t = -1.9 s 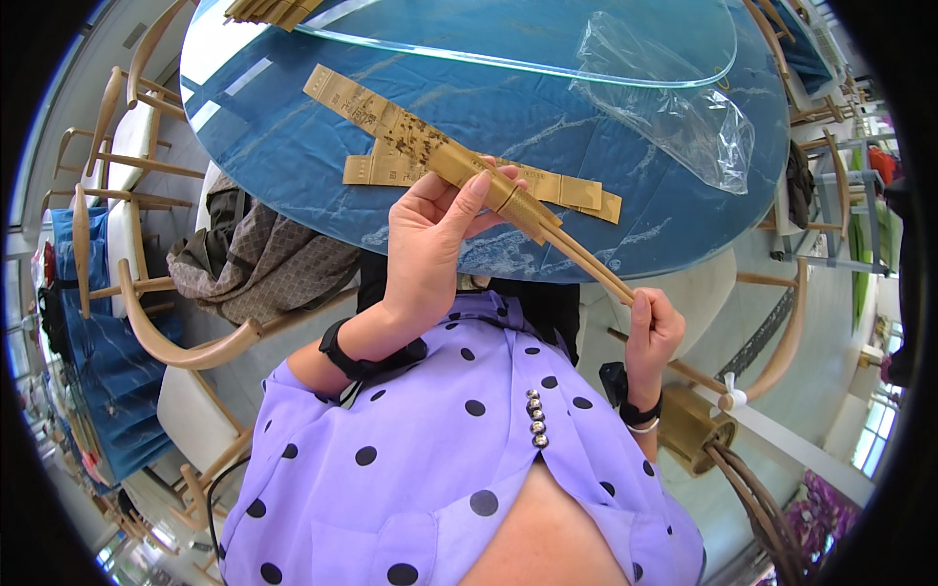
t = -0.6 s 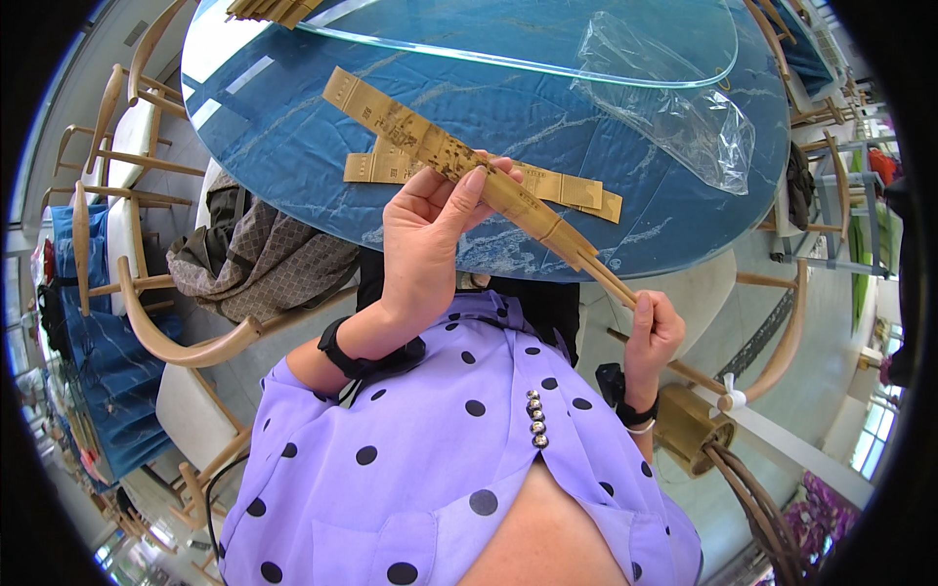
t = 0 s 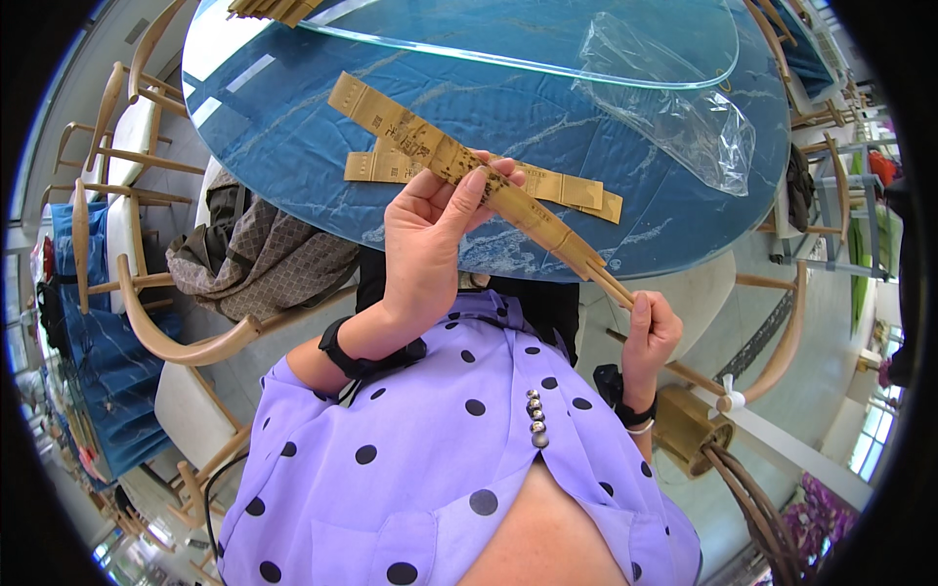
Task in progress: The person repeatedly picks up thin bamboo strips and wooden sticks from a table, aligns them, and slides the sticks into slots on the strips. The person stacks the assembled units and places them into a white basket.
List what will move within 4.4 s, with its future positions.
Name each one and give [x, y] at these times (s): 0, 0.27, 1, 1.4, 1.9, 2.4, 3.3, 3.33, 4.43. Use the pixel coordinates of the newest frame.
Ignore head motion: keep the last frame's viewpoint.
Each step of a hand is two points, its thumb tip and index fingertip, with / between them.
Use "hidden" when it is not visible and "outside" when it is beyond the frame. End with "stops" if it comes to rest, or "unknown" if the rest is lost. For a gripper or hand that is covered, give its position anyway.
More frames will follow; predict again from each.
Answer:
gold paper chopstick sleeve: [469, 168] [478, 174] [488, 178] [495, 187] [505, 197] [499, 200] [505, 196] [506, 196] [515, 203]
left hand: [476, 172]/[490, 158] [481, 178]/[500, 164] [463, 161]/[486, 152] [471, 167]/[495, 161] [471, 167]/[496, 158] [456, 160]/[478, 154] [460, 156]/[484, 153] [459, 155]/[485, 153] [449, 151]/[480, 142]

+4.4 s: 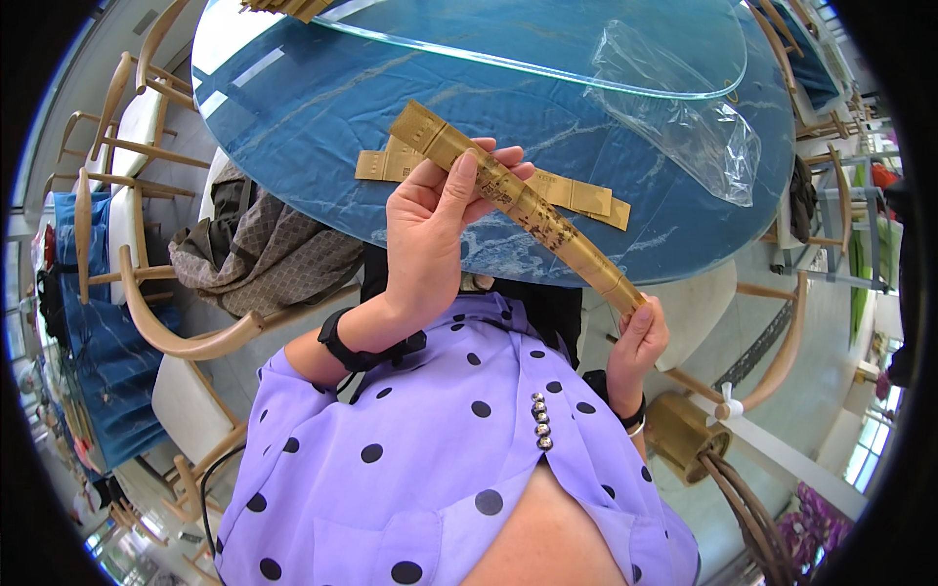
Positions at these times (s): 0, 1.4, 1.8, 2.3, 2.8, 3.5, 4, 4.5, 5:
gold paper chopstick sleeve: [525, 207] [504, 202] [485, 167] [504, 176] [512, 182] [494, 145] outside outside outside
left hand: [464, 153]/[493, 145] [437, 142]/[475, 136] [478, 126]/[506, 117] [499, 119]/[523, 109] [515, 136]/[539, 126] [500, 137]/[518, 115] outside outside [341, 21]/outside
right hand: [643, 301]/[627, 311] [610, 300]/[596, 320] [532, 317]/[551, 286] [519, 318]/[534, 298] [517, 320]/[532, 309] [521, 299]/[523, 274] [569, 263]/[580, 254] [615, 47]/[620, 37] outside

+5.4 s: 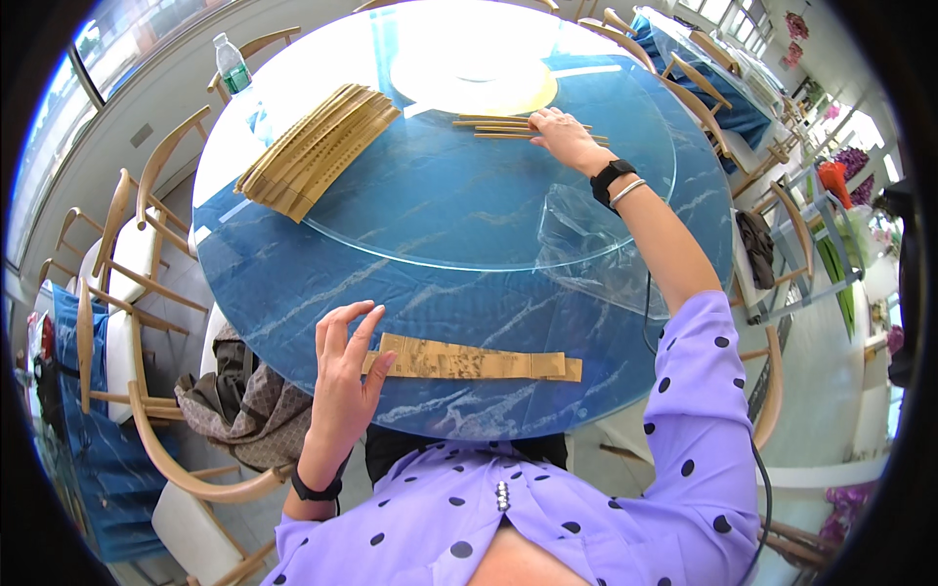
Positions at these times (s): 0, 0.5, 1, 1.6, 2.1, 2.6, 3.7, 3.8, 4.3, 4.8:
gold paper chopstick sleeve: [463, 363] [463, 363] [463, 363] [463, 363] [468, 357] [466, 358] [456, 380] [451, 399] [450, 385] [450, 384]
pair of wooden chopsticks: [539, 136] [528, 182] [559, 361] [565, 433] [600, 370] [601, 359] [582, 405] stops
left hand: [394, 356]/[381, 312] [426, 376]/[412, 328] [408, 361]/[413, 371] [422, 383]/[482, 376] [475, 370]/[475, 341] [474, 372]/[478, 342] [540, 414]/[527, 401] [541, 420]/[534, 396] [536, 415]/[542, 392] [538, 406]/[538, 394]
right hand: [533, 139]/[535, 128] [526, 180]/[521, 172] [495, 383]/[522, 367] [498, 439]/[526, 427] [556, 366]/[566, 346] [560, 351]/[570, 342] [545, 418]/[541, 409] [547, 413]/[543, 405] [547, 410]/[547, 406] [547, 408]/[552, 408]

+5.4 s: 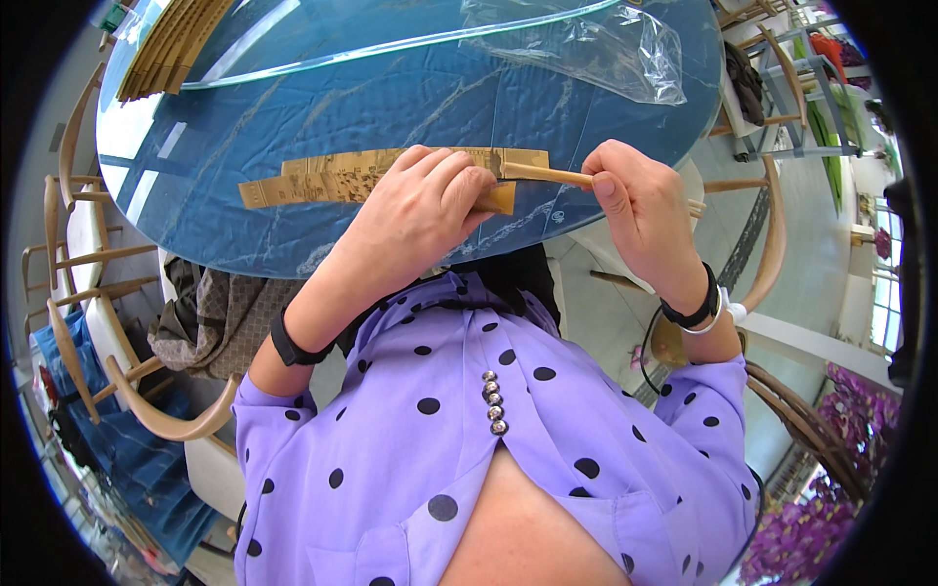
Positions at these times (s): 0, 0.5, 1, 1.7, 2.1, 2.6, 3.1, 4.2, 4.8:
gold paper chopstick sleeve: [366, 186] [368, 190] [373, 159] [355, 134] [355, 128] [363, 129] [310, 132] [312, 138] [315, 142]
pair of wooden chopsticks: [604, 185] [624, 209] [594, 201] [536, 214] [523, 214] [520, 218] [499, 216] [506, 223] [505, 222]
left hand: [487, 216]/[487, 184] [483, 219]/[483, 181] [463, 197]/[420, 157] [410, 168]/[441, 174] [412, 166]/[445, 170] [427, 169]/[457, 181] [362, 151]/[405, 149] [367, 153]/[395, 131] [378, 158]/[403, 135]
right hand: [560, 189]/[593, 188] [563, 217]/[596, 189] [537, 205]/[561, 181] [492, 207]/[504, 173] [486, 213]/[496, 173] [482, 218]/[495, 174] [569, 277]/[578, 237] [565, 274]/[577, 249] [563, 269]/[575, 247]

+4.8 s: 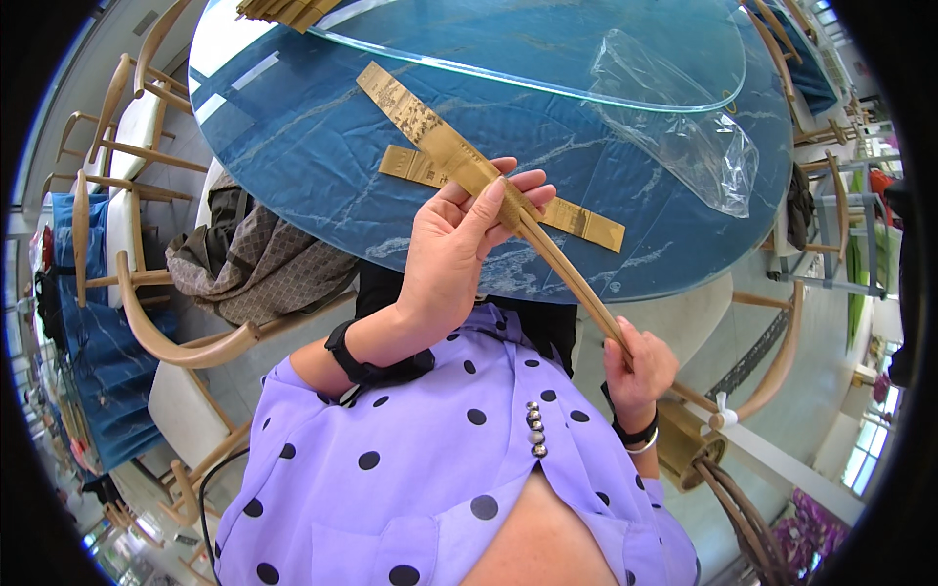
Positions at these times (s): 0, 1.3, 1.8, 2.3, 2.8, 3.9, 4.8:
gold paper chopstick sleeve: [440, 141] [454, 152] [467, 153] [468, 159] [483, 173] hidden [499, 195]

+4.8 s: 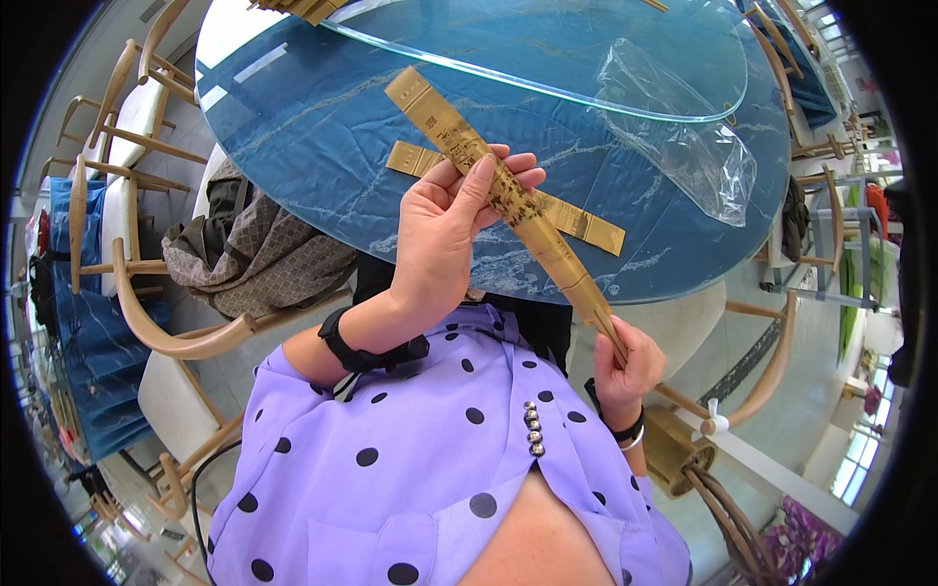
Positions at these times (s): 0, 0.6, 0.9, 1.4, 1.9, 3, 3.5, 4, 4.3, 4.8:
gold paper chopstick sleeve: [507, 195] [490, 186] [492, 193] [499, 198] [504, 207] [506, 216] [503, 224] [496, 221] [485, 212] [468, 204]
pair of wooden chopsticks: [569, 274] [553, 257] [556, 260] [556, 256] [558, 261] hidden hidden [516, 242] [505, 234] [477, 229]
left hand: [479, 157]/[503, 151] [458, 146]/[488, 139] [467, 155]/[493, 148] [458, 147]/[484, 138] [463, 155]/[495, 149] [450, 148]/[488, 144] [428, 142]/[459, 134] [405, 128]/[439, 119] [407, 128]/[441, 118] [437, 113]/[464, 101]
right hand: [594, 329]/[615, 319] [608, 332]/[614, 333] [623, 338]/[622, 351] [629, 333]/[627, 347] [628, 333]/[619, 341] [616, 332]/[613, 340] [609, 323]/[602, 338] [600, 323]/[596, 340] [585, 319]/[581, 336] [511, 356]/[533, 329]

